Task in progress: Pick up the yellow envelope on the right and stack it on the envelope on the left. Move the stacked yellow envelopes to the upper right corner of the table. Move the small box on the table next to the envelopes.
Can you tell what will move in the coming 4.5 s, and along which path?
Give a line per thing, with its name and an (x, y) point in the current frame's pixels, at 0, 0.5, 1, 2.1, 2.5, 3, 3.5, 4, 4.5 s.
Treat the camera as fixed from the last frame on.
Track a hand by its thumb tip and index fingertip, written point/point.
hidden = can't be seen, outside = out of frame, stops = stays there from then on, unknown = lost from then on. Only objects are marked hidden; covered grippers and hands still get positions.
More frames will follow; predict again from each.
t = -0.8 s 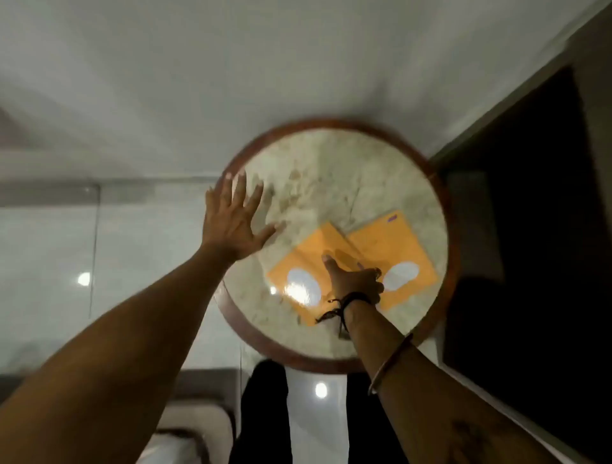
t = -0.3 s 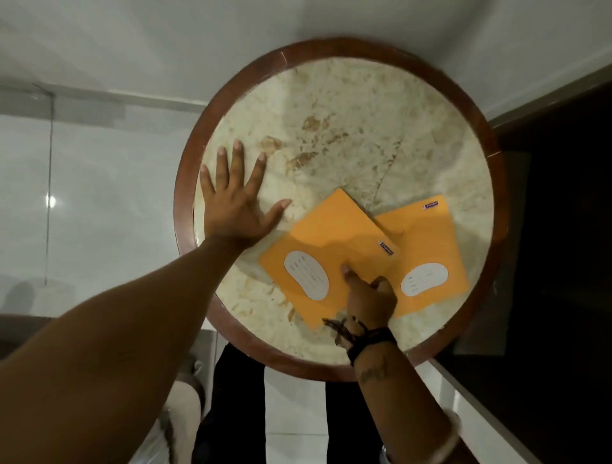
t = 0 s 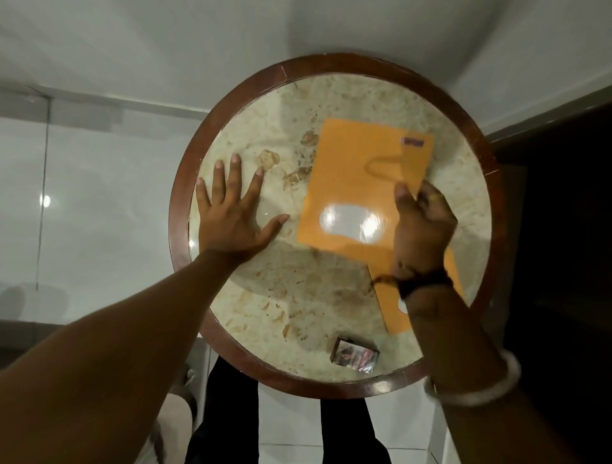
yellow envelope with white label: (363, 194) (330, 157) (330, 157) (361, 140) (377, 131) hidden hidden hidden hidden
yellow envelope with white label: (400, 295) (400, 295) (418, 287) (331, 158) (371, 178) (430, 171) (448, 164) (439, 160) (439, 160)
small printed box: (355, 355) (355, 355) (355, 355) (355, 355) (355, 355) (355, 355) (355, 355) (348, 338) (343, 117)
left hand: (283, 214)/(254, 169) (281, 214)/(252, 167) (279, 211)/(253, 165) (282, 153)/(272, 156) (322, 190)/(316, 177) (389, 179)/(381, 191) (411, 178)/(384, 167) (304, 243)/(273, 191) (304, 242)/(271, 194)
right hand: (399, 189)/(397, 179) (386, 164)/(404, 166) (410, 277)/(440, 271) (344, 144)/(372, 152) (384, 196)/(406, 175) (444, 192)/(459, 178) (469, 196)/(504, 183) (341, 358)/(346, 326) (323, 118)/(353, 114)

